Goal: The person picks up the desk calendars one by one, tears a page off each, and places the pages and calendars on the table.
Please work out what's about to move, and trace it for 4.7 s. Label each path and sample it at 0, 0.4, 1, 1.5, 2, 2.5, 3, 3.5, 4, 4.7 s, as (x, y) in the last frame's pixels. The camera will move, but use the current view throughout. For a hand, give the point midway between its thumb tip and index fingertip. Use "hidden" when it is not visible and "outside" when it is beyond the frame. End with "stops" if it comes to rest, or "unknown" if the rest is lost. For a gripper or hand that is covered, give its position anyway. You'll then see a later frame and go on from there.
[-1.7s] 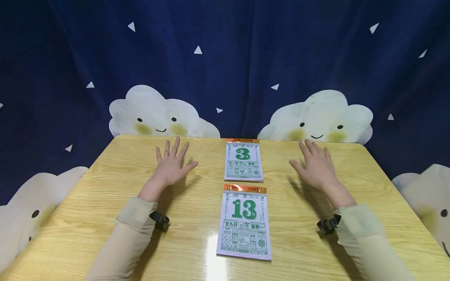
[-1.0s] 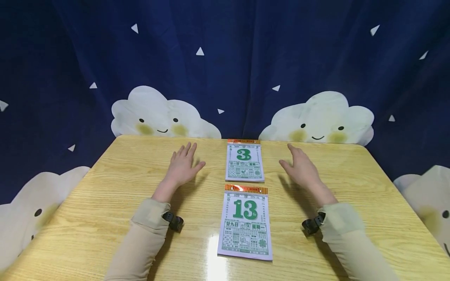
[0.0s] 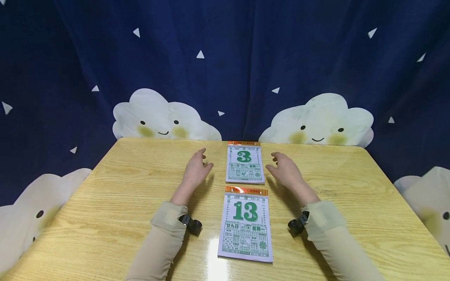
small tear-off calendar with red-gold binding: (245, 162) (245, 162) (244, 162) (244, 162) (245, 160) (243, 156) (240, 150) (239, 150) stops
calendar page with green number 3: (245, 164) (245, 164) (244, 164) (244, 163) (245, 162) (244, 158) (240, 152) (239, 152) stops
left hand: (210, 156) (220, 164) (229, 173) (231, 173) (230, 169) (231, 169) (225, 158) (221, 154) stops
right hand: (272, 159) (266, 165) (262, 174) (263, 172) (264, 171) (263, 164) (262, 159) (259, 159) (259, 154) (259, 154)

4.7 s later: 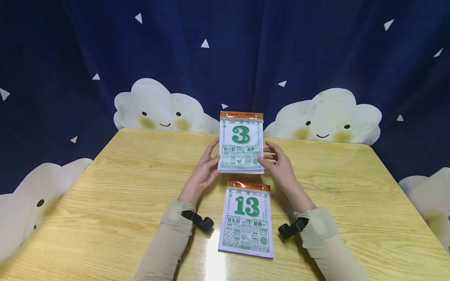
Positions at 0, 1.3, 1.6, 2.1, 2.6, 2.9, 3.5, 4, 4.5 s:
small tear-off calendar with red-gold binding: (241, 143) (240, 143) (240, 143) (239, 145) (239, 148) (239, 148) stops
calendar page with green number 3: (241, 145) (240, 146) (240, 146) (239, 144) (242, 138) (249, 134) (260, 127) (263, 126) (264, 126)
right hand: (263, 150) (243, 169) (244, 168) (250, 159) (261, 145) (266, 140) (278, 120) (284, 118) (282, 119)

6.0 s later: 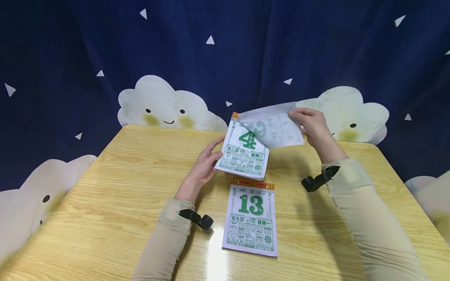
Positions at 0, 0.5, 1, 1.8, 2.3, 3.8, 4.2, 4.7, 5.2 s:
small tear-off calendar with red-gold binding: (245, 148) (242, 145) (230, 140) (232, 142) (235, 146) (238, 151) (240, 151) stops
calendar page with green number 3: (273, 126) (275, 125) (283, 125) (295, 126) (298, 131) (280, 152) (280, 155) stops
left hand: (225, 145) (223, 146) (215, 144) (211, 144) (215, 146) (223, 149) (223, 153) (222, 154) (219, 153)

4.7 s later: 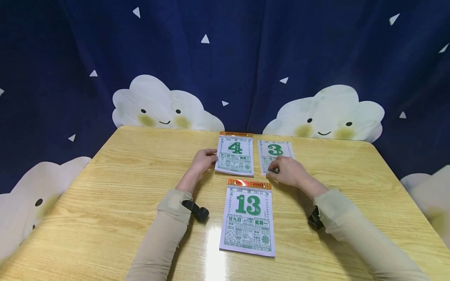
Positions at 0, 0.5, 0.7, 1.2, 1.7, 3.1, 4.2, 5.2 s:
small tear-off calendar with red-gold binding: (235, 154) (221, 147) stops
large tear-off calendar with red-gold binding: (248, 217) (248, 217) (248, 217) (248, 217) (248, 217) (247, 196) (250, 172) (247, 169)
calendar page with green number 13: (248, 220) (248, 220) (248, 220) (248, 220) (248, 220) (247, 199) (250, 176) (247, 173)
left hand: (219, 154) (216, 154) (215, 157) (221, 168) (229, 181) (230, 164) (230, 159) (228, 157)
right hand: (270, 173) (272, 169) (273, 169) (273, 178) (272, 186) (272, 170) (277, 144) (247, 198)

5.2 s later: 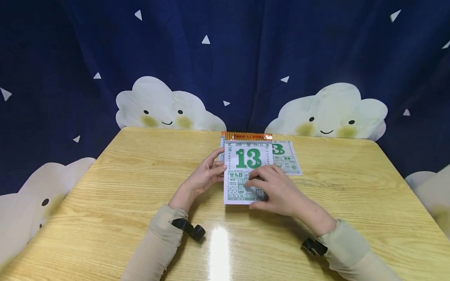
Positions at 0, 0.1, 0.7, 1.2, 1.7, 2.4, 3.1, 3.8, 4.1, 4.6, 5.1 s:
calendar page with green number 13: (249, 172) (249, 171) (249, 172) (249, 172) (248, 169) (254, 158) (262, 150) (270, 145) (272, 145) (273, 143) (278, 143)
right hand: (248, 197) (248, 198) (251, 199) (252, 201) (259, 182) (268, 156) (281, 143) (293, 141) (297, 139) (299, 137) (304, 137)

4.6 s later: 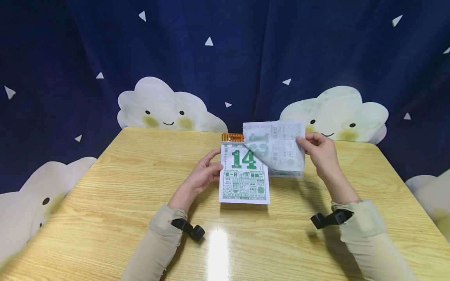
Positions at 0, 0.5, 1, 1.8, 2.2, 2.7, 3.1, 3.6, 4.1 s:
large tear-off calendar with red-gold binding: (245, 169) (247, 171) (247, 173) (241, 165) (239, 166) (239, 167) (236, 170) (229, 179) (229, 191)
calendar page with green number 13: (275, 145) (280, 145) (280, 145) (296, 136) (309, 132) (313, 138) (317, 142) (312, 152) (306, 170)
left hand: (225, 157) (228, 159) (228, 159) (222, 157) (221, 156) (220, 157) (218, 160) (212, 167) (213, 175)
right hand: (300, 139) (305, 139) (303, 135) (324, 135) (337, 132) (340, 136) (344, 140) (335, 149) (326, 165)

